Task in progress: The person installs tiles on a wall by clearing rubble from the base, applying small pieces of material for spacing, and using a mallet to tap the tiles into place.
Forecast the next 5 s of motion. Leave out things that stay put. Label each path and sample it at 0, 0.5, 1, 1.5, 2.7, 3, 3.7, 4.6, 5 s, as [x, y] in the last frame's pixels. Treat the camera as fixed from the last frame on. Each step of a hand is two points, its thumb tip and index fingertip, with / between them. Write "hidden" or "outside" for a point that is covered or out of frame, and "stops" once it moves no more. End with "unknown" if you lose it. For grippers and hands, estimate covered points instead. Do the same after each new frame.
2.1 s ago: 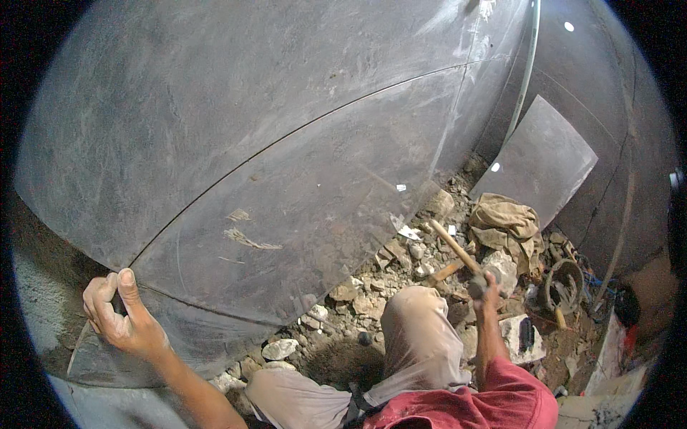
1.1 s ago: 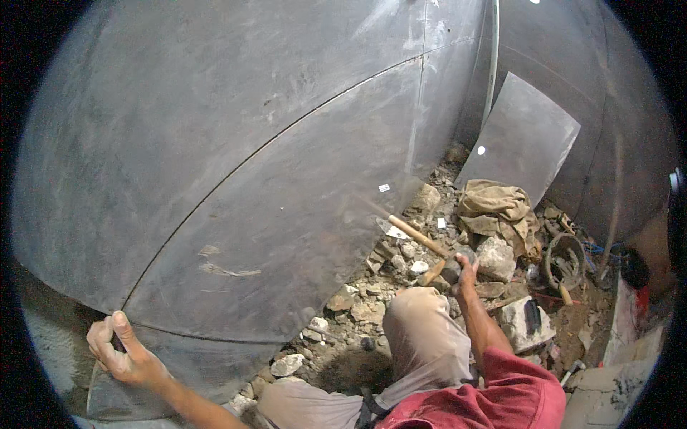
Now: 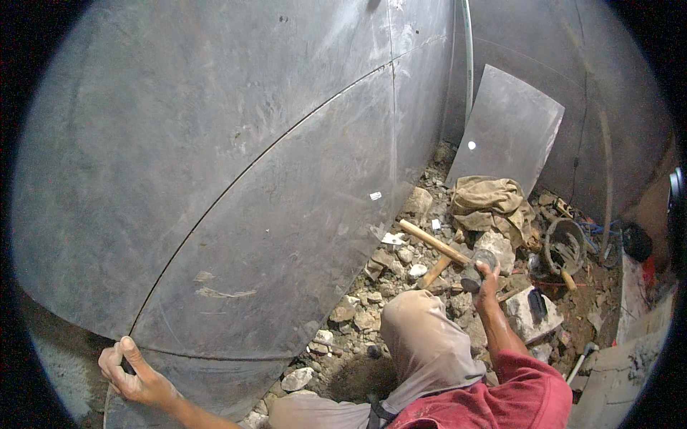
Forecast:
rubber mallet with wooden handle: [449, 252] [445, 252] [423, 259] [414, 282] [422, 261] [427, 263] [441, 278] [433, 247] [426, 256]
left hand: [124, 339]/[126, 347] [123, 339]/[125, 348] [128, 337]/[130, 345] [129, 338]/[130, 348] [122, 336]/[125, 346] [311, 320]/[313, 313] [331, 284]/[334, 284] stops
right hand: [476, 263]/[487, 254] [472, 264]/[483, 255] [464, 269]/[477, 255] [454, 286]/[467, 272] [458, 267]/[470, 257] [465, 273]/[477, 261] [469, 284]/[471, 276] [470, 258]/[468, 258] [463, 264]/[472, 258]

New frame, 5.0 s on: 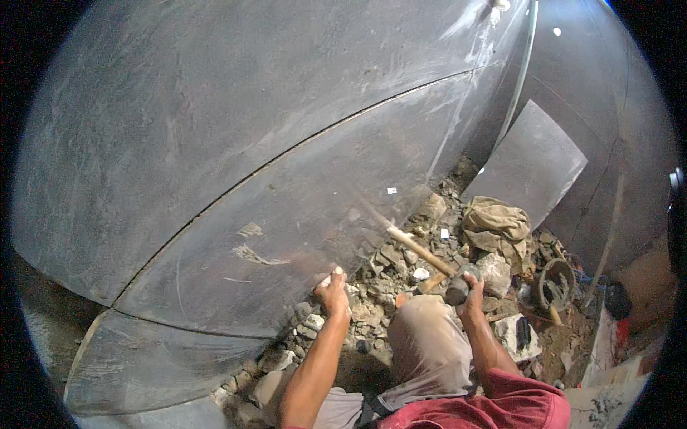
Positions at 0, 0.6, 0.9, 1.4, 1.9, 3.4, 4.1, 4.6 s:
rubber mallet with wooden handle: [435, 261] [465, 260] [466, 256] [448, 250] [415, 323] [407, 341] stops
small metal hammer with wooden handle: [434, 281] [434, 281] [434, 281] [434, 281] [434, 281] [434, 281] [453, 274] [443, 261]
left hand: [340, 271]/[337, 270] [343, 268]/[343, 268] [340, 268]/[341, 270] [340, 268]/[341, 270] [390, 304]/[378, 290] [408, 360]/[405, 345] [396, 358]/[389, 349] [396, 358]/[389, 349]
right hand: [470, 277]/[476, 273] [491, 278]/[492, 271] [500, 279]/[502, 269] [483, 269]/[488, 264] [445, 313]/[450, 293] [477, 303]/[476, 294] [438, 281]/[455, 270] [437, 265]/[433, 268]

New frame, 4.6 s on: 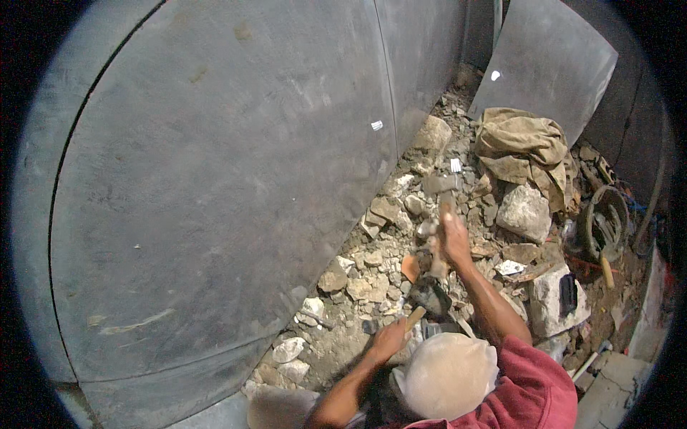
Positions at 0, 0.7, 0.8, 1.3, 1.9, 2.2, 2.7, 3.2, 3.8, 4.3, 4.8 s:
small metal hammer with wooden handle: [444, 214] [406, 210] [399, 210] [396, 203] [394, 201] [394, 201] [390, 200] [394, 199] stops
left hand: [410, 335]/[402, 324] [390, 248]/[378, 241] [397, 247]/[382, 235] [394, 240]/[384, 226] [384, 236]/[378, 216] [384, 234]/[380, 216] [378, 224]/[376, 206] [382, 219]/[380, 203] [380, 214]/[377, 201] stops
right hand: [442, 216]/[440, 219] [406, 199]/[402, 208] [400, 199]/[395, 209] [395, 197]/[396, 204] [390, 197]/[391, 211] [390, 197]/[391, 211] [388, 197]/[388, 213] [409, 204]/[403, 211] [425, 213]/[421, 216] [429, 260]/[428, 255] [406, 263]/[409, 258]

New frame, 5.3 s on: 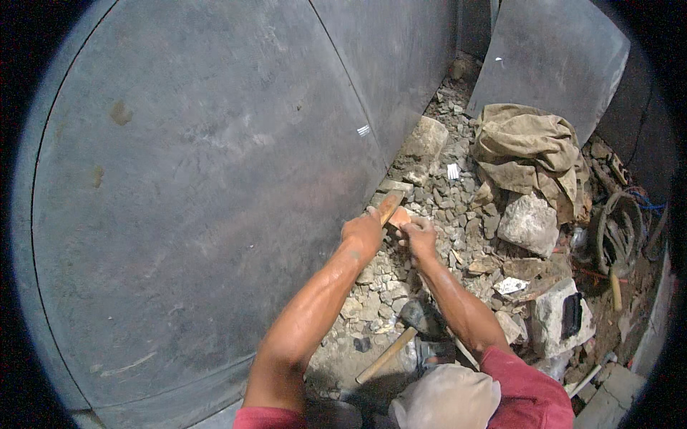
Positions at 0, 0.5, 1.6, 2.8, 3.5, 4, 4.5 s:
orange tile shard: [399, 218] [378, 202] [428, 257] stops
left hand: [371, 231]/[369, 217] [374, 233]/[372, 220] [366, 237]/[365, 213] [375, 231]/[372, 216] [373, 245]/[365, 232] [329, 297]/[326, 286] [368, 229]/[387, 235]
right hand: [404, 224]/[406, 220] [393, 212]/[395, 210] [383, 233]/[388, 226] [398, 221]/[400, 205] [377, 214]/[369, 222] [382, 216]/[375, 221] [385, 221]/[384, 231]

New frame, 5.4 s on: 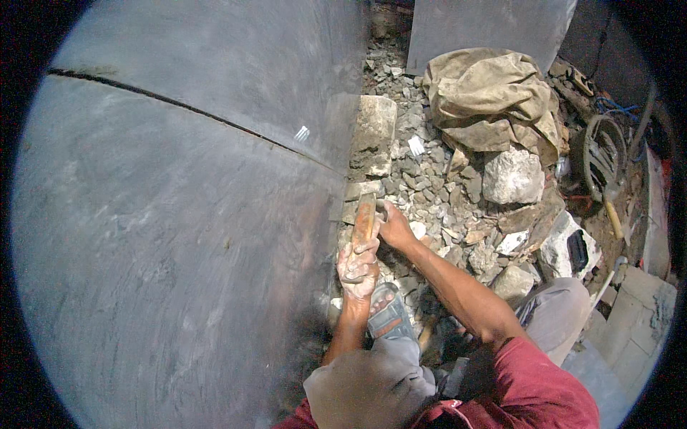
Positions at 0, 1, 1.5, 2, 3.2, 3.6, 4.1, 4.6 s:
orange tile shard: [420, 248] [420, 248] [420, 248] [420, 248] [350, 214] stops
left hand: [347, 245]/[375, 223] [349, 241]/[376, 227] [348, 239]/[374, 226] [349, 237]/[377, 224] [351, 237]/[369, 232] [351, 236]/[365, 237] [349, 236]/[371, 228] [352, 236]/[367, 233]
right hand: [376, 217]/[378, 203] [360, 223]/[370, 211] [360, 220]/[368, 210] [377, 213]/[376, 208] [369, 223]/[375, 214] [374, 231]/[378, 217] [367, 233]/[373, 220] [378, 228]/[383, 217]

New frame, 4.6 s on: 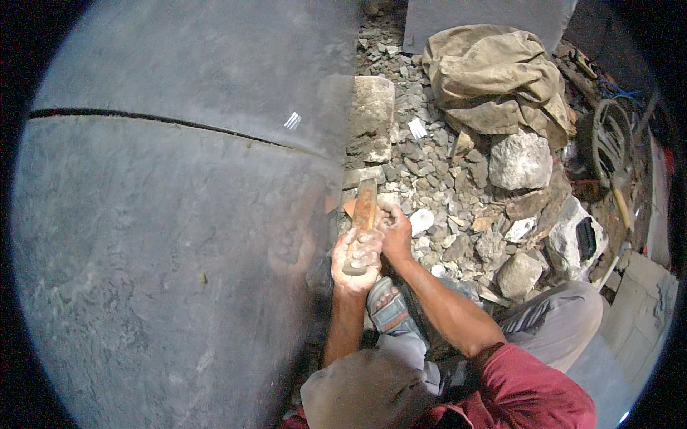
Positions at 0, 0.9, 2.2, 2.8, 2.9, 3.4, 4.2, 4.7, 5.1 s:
rubber mallet with wooden handle: [439, 313] [439, 313] [527, 157] [466, 244] [466, 261] [463, 249] stops
orange tile shard: [350, 207] [432, 162] [432, 162] [432, 162] [432, 162] [396, 183] [343, 215] [342, 210] [345, 203]
left hand: [352, 230]/[368, 226] [348, 229]/[373, 217] [348, 228]/[374, 217] [351, 227]/[377, 214] [351, 228]/[377, 216] [352, 226]/[379, 214] [353, 228]/[378, 218] [353, 227]/[368, 225] [353, 227]/[376, 219]
right hand: [379, 218]/[384, 206] [454, 250]/[452, 242] [489, 127]/[495, 115] [464, 235]/[459, 209] [461, 239]/[452, 214] [426, 158]/[430, 141] [365, 216]/[367, 206] [361, 208]/[370, 197] [369, 199]/[373, 193]

